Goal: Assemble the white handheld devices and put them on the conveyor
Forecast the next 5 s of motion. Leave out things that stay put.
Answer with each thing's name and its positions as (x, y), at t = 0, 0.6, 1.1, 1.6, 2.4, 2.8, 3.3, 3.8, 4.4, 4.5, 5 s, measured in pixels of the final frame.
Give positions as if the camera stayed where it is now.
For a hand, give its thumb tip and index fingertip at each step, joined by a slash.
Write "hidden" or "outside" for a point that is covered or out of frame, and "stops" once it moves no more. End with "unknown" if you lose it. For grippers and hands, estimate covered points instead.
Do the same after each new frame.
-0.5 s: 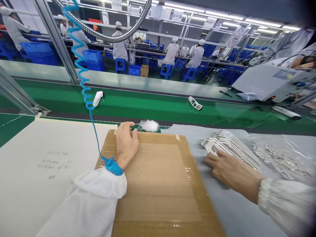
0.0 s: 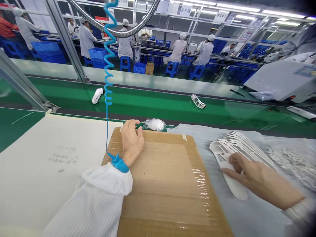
white thermometer body with circuit board: (198, 101) (198, 101) (198, 101) (198, 101) (198, 101) (198, 101) (183, 86) hidden (159, 137) (146, 123) (130, 122)
white front cover with window: (228, 169) (232, 162) stops
left hand: (139, 128)/(141, 124) (138, 131)/(141, 128) (139, 131)/(141, 129) (139, 131)/(141, 128) (136, 129)/(137, 126) (140, 106)/(143, 105) (170, 99)/(168, 97) (150, 92)/(148, 101) (157, 142)/(163, 137) (147, 128)/(149, 127) (143, 122)/(142, 119)
right hand: (224, 166)/(234, 170) (167, 145)/(167, 141) (167, 136)/(169, 129) (168, 137)/(169, 130) (168, 136)/(169, 130) (167, 134)/(166, 128) (169, 131)/(167, 124) (168, 129)/(167, 122) (166, 136)/(163, 142) (167, 137)/(164, 143) (156, 126)/(153, 118)

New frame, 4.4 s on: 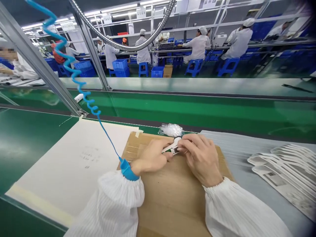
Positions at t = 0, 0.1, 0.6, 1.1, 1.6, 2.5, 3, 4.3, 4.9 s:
white thermometer body with circuit board: (172, 146) (156, 132) (141, 131) (156, 138) (159, 138) (174, 138) (189, 146) (185, 147) (144, 120)
white front cover with window: (281, 186) (281, 186) (281, 186) hidden hidden (181, 143) (190, 151) (183, 146) (142, 118)
left hand: (172, 151)/(179, 146) (162, 135)/(164, 133) (157, 128)/(157, 126) (177, 143)/(173, 134) (186, 150)/(178, 136) (174, 141)/(176, 135) (189, 158)/(187, 146) (170, 139)/(169, 161) (143, 125)/(142, 124)
right hand: (183, 145)/(179, 151) (184, 146)/(181, 153) (173, 133)/(169, 124) unknown

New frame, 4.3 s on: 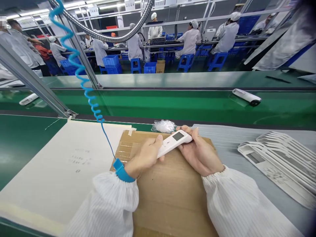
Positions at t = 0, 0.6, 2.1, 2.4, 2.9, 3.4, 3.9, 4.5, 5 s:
white thermometer body with circuit board: (174, 142) (132, 116) (123, 110) (127, 99) (110, 101) stops
white front cover with window: (174, 140) (132, 114) (123, 108) (127, 98) (110, 101) stops
left hand: (162, 134)/(162, 156) (135, 122)/(133, 121) (127, 113)/(125, 113) (127, 105)/(124, 103) (149, 130)/(150, 130) (150, 132)/(151, 133) (146, 131)/(149, 132) stops
right hand: (192, 123)/(183, 128) (179, 129)/(180, 127) (179, 131)/(175, 130) (179, 131)/(176, 130) (177, 132)/(175, 130) (173, 134)/(173, 132) stops

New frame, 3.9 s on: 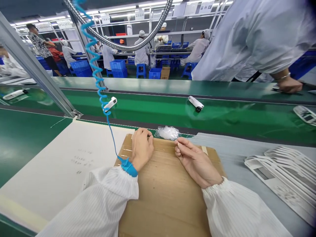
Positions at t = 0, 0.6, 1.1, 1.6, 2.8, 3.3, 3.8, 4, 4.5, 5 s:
white thermometer body with circuit board: (196, 103) (196, 103) (196, 103) (196, 103) (165, 97) (156, 101) (170, 151) (164, 149) (166, 142) (144, 132)
left hand: (150, 137)/(152, 138) (149, 137)/(152, 137) (149, 137)/(152, 137) (149, 137)/(152, 137) (167, 104)/(165, 100) (159, 105)/(153, 102) (178, 144)/(171, 140) (172, 144)/(171, 142) (166, 148)/(167, 153) (154, 135)/(153, 138)
right hand: (178, 142)/(178, 140) (178, 142)/(178, 140) (179, 142)/(178, 140) (178, 142)/(178, 140) (185, 138)/(178, 137) (180, 141)/(175, 138) unknown

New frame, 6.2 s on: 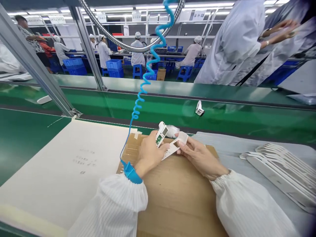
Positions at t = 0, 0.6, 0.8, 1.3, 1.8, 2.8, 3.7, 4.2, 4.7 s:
white thermometer body with circuit board: (161, 135) (178, 142) (190, 156) (168, 147) (168, 140) (115, 106) stops
white thermometer body with circuit board: (199, 108) (199, 108) (199, 108) (199, 108) (199, 108) (173, 103) (188, 141) (166, 129) (152, 129)
white front cover with window: (174, 146) (181, 145) (191, 162) (168, 149) (169, 139) (115, 106) stops
left hand: (170, 143)/(164, 136) (182, 149)/(183, 140) (196, 166)/(185, 153) (186, 149)/(180, 138) (170, 141)/(168, 138) (167, 111)/(164, 105) (181, 152)/(181, 147) (163, 136)/(166, 140) (154, 132)/(157, 137)
right hand: (179, 140)/(172, 137) (194, 135)/(182, 138) (207, 131)/(194, 145) (183, 140)/(176, 141) (192, 132)/(182, 133) (197, 132)/(183, 134) (183, 139)/(186, 133) (186, 139)/(185, 144) (182, 134)/(180, 139)

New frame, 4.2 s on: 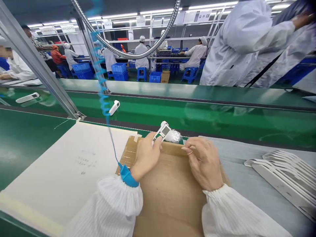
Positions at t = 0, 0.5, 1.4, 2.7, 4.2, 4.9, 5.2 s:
white thermometer body with circuit board: (161, 133) (152, 132) (157, 134) (159, 134) (183, 140) (201, 161) (183, 146)
white front cover with window: (281, 187) (281, 187) (278, 178) (264, 165) (183, 146) (202, 167) (183, 151)
left hand: (162, 139)/(165, 144) (154, 135)/(157, 140) (160, 137)/(159, 143) (163, 136)/(162, 142) (177, 148)/(179, 140) (197, 175)/(192, 157) (184, 155)/(179, 143)
right hand: (185, 143)/(184, 148) (182, 138)/(179, 143) (278, 178)/(280, 181) (261, 160)/(262, 160) (188, 142)/(182, 137) (210, 138)/(202, 152) (199, 136)/(184, 140)

